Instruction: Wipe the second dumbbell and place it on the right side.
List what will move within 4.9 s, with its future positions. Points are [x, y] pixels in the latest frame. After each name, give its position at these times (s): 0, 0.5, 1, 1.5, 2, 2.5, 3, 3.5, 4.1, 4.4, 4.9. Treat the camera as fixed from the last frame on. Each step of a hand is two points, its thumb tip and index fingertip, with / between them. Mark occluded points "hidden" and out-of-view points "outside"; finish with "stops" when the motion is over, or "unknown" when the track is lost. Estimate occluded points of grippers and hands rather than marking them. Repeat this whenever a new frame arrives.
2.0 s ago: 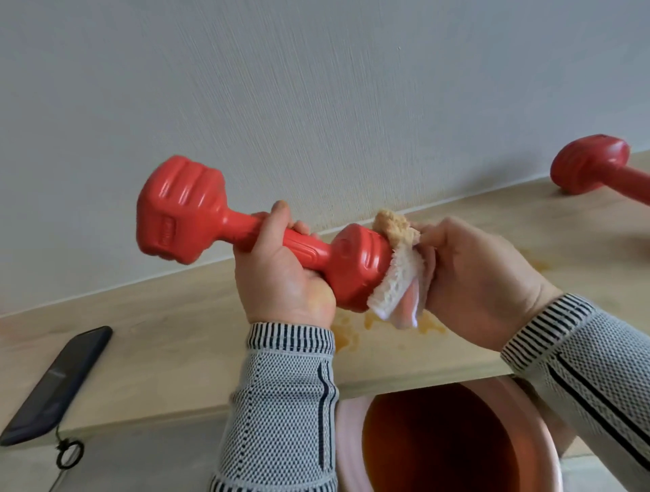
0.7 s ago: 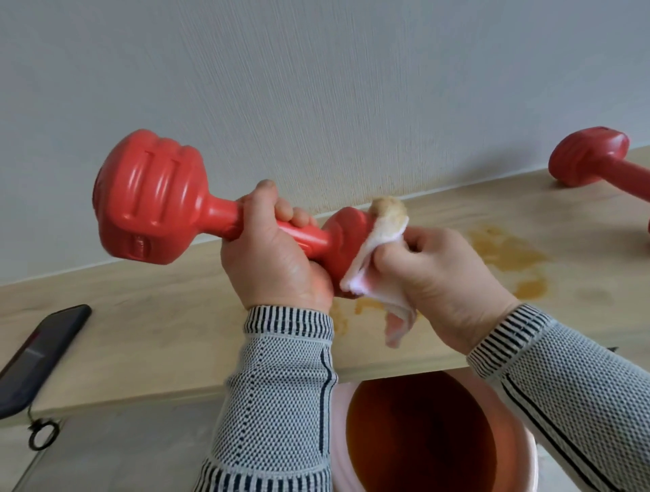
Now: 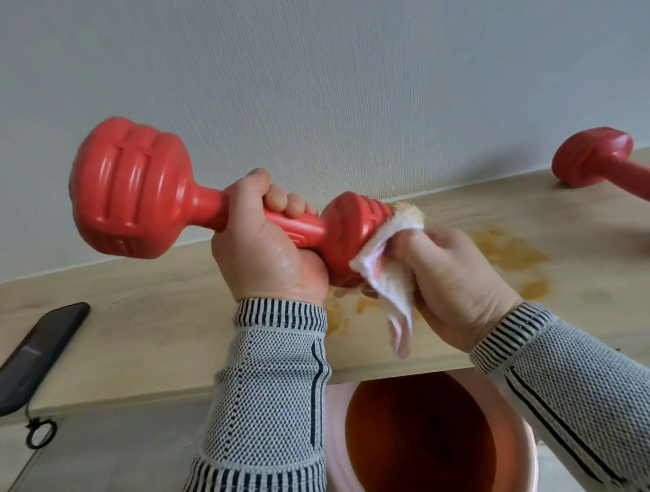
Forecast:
red dumbbell: [254, 218] [259, 217] [265, 218] [270, 217] [274, 221] [274, 226] [266, 220] [272, 222] [258, 231] [260, 220] [269, 218]
stained white and pink cloth: [393, 267] [403, 265] [391, 264] [392, 258] [408, 255] [400, 257] [395, 258] [414, 249] [379, 252] [415, 259] [392, 254]
left hand: [270, 173]/[265, 192] [278, 175]/[273, 195] [289, 183]/[279, 201] [276, 161]/[287, 192] [297, 178]/[289, 202] [294, 188]/[286, 206] [287, 186]/[282, 204] [294, 185]/[287, 204] [274, 192]/[268, 213] [285, 181]/[280, 207] [286, 178]/[294, 202]
right hand: [374, 248]/[358, 267] [385, 236]/[372, 267] [378, 250]/[357, 261] [383, 242]/[374, 259] [389, 233]/[377, 247] [391, 246]/[379, 270] [379, 236]/[374, 276] [392, 223]/[383, 254] [352, 254]/[358, 260] [393, 221]/[347, 253] [379, 221]/[369, 269]

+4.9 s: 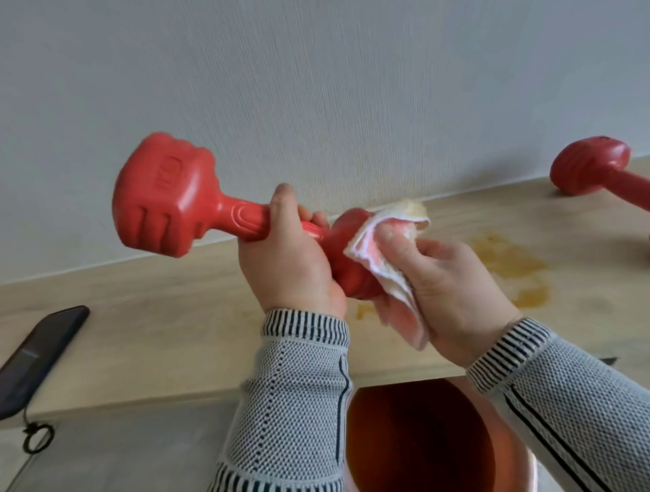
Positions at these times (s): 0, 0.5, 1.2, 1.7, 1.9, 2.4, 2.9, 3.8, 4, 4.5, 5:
red dumbbell: [270, 225] [255, 227] [279, 235] [273, 221] [266, 230] [245, 233] [254, 230] [254, 236] [249, 236] [253, 236] [264, 212]
stained white and pink cloth: [392, 262] [402, 263] [409, 270] [403, 247] [415, 261] [386, 281] [392, 277] [384, 283] [385, 276] [380, 276] [391, 274]
left hand: [288, 186]/[295, 210] [282, 194]/[277, 212] [315, 212]/[306, 222] [272, 165]/[291, 196] [267, 184]/[275, 211] [265, 196]/[262, 213] [277, 195]/[275, 213] [275, 205]/[273, 223] [270, 201]/[268, 220] [278, 202]/[276, 220] [287, 179]/[288, 193]
right hand: [379, 229]/[368, 276] [370, 245]/[367, 269] [377, 257]/[391, 287] [379, 277]/[368, 249] [415, 273]/[374, 266] [374, 283]/[358, 286] [387, 274]/[392, 296] [382, 258]/[383, 296] [355, 308]/[360, 289] [368, 282]/[373, 295] [367, 269]/[358, 271]

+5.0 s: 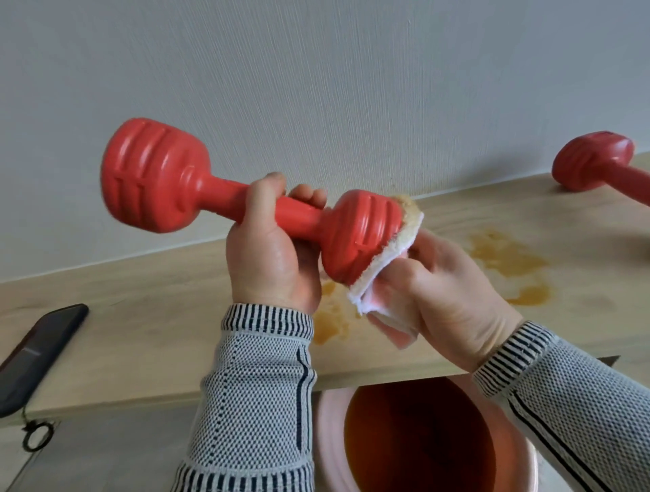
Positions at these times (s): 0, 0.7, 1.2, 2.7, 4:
red dumbbell: [261, 209] [263, 216] [265, 219] [268, 228] [290, 223]
stained white and pink cloth: [390, 272] [394, 269] [393, 270] [392, 262] [442, 262]
left hand: [285, 176]/[285, 190] [300, 185]/[292, 201] [302, 191]/[303, 211] [304, 199]/[298, 216] [328, 206]/[315, 212]
right hand: [366, 267]/[357, 269] [384, 281]/[381, 284] [364, 287]/[376, 280] [354, 295]/[386, 281] [447, 178]/[371, 240]

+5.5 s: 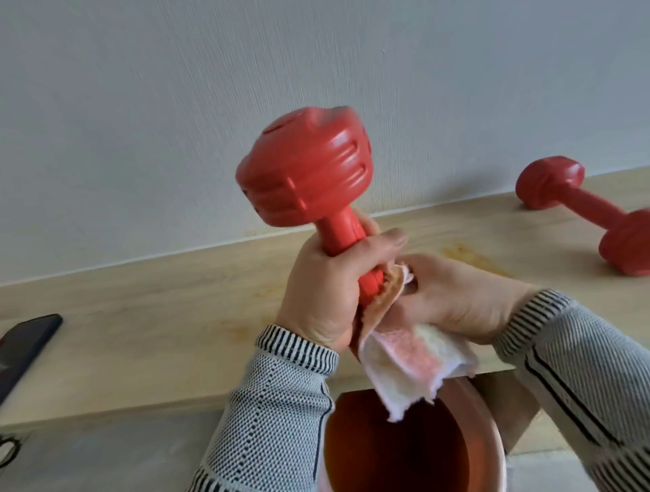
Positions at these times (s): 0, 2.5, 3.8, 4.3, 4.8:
red dumbbell: [352, 254] [332, 232] [316, 261] [316, 261] [309, 248]
stained white and pink cloth: [404, 347] [436, 222] [385, 290] [373, 292] [395, 270]
left hand: [407, 244]/[381, 251] [337, 210]/[351, 220] [338, 205]/[321, 233] [336, 214]/[327, 246] [298, 178]/[299, 206]
right hand: [362, 325]/[354, 304] [448, 172]/[383, 185] [363, 263]/[367, 280] [359, 272]/[355, 285] [354, 273]/[361, 265]

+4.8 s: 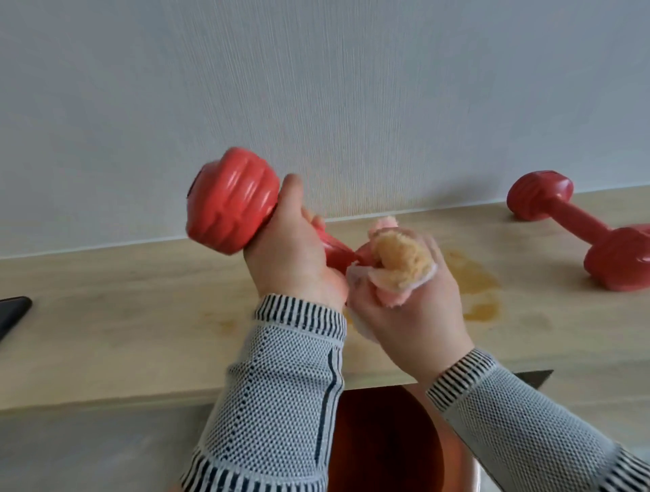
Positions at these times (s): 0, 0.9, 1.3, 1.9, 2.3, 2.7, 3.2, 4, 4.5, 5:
red dumbbell: [307, 241] [311, 244] [365, 252] [479, 217] [465, 203] [490, 206] [470, 210] [469, 233] [471, 219] [422, 212]
stained white and pink cloth: [392, 270] [401, 286] [376, 305] [446, 247] [441, 247] [459, 244] [451, 242] [464, 218] [457, 213] [407, 257]
left hand: [301, 168]/[300, 197] [328, 170]/[308, 213] [421, 207]/[415, 224] [454, 309]/[396, 228] [396, 207]/[428, 263] [404, 203]/[448, 274] [432, 232]/[434, 267] [404, 253]/[442, 300] [433, 256]/[453, 289] [413, 254]/[388, 258]
right hand: [352, 271]/[358, 263] [359, 276]/[358, 282] [335, 302]/[349, 298] [403, 214]/[405, 229] [399, 222]/[398, 223] [416, 209]/[426, 222] [410, 217]/[413, 230] [451, 168]/[466, 192] [434, 173]/[453, 186] [382, 225]/[366, 257]

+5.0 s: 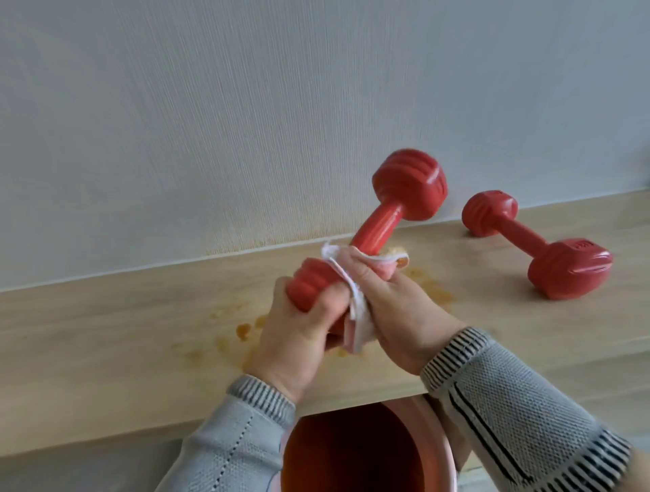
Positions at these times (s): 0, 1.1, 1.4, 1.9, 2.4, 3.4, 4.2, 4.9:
red dumbbell: [370, 239] [388, 213] [320, 260] [267, 265] [250, 264] [295, 271] [338, 256] [292, 169]
stained white and pink cloth: [359, 282] [372, 259] [345, 266] [364, 288] [372, 253] [411, 177] [374, 252] [454, 301]
left hand: [358, 281]/[345, 282] [322, 251]/[367, 276] [340, 214]/[352, 252] [237, 218]/[257, 225] [271, 227]/[258, 228] [342, 264]/[345, 210] [363, 168]/[373, 216] [304, 104]/[305, 125]
right hand: [334, 253]/[321, 283] [342, 241]/[346, 262] [327, 283]/[336, 262] [353, 246]/[329, 265] [390, 204]/[346, 254] [341, 166]/[344, 201] [361, 257]/[366, 285] [453, 204]/[415, 263]

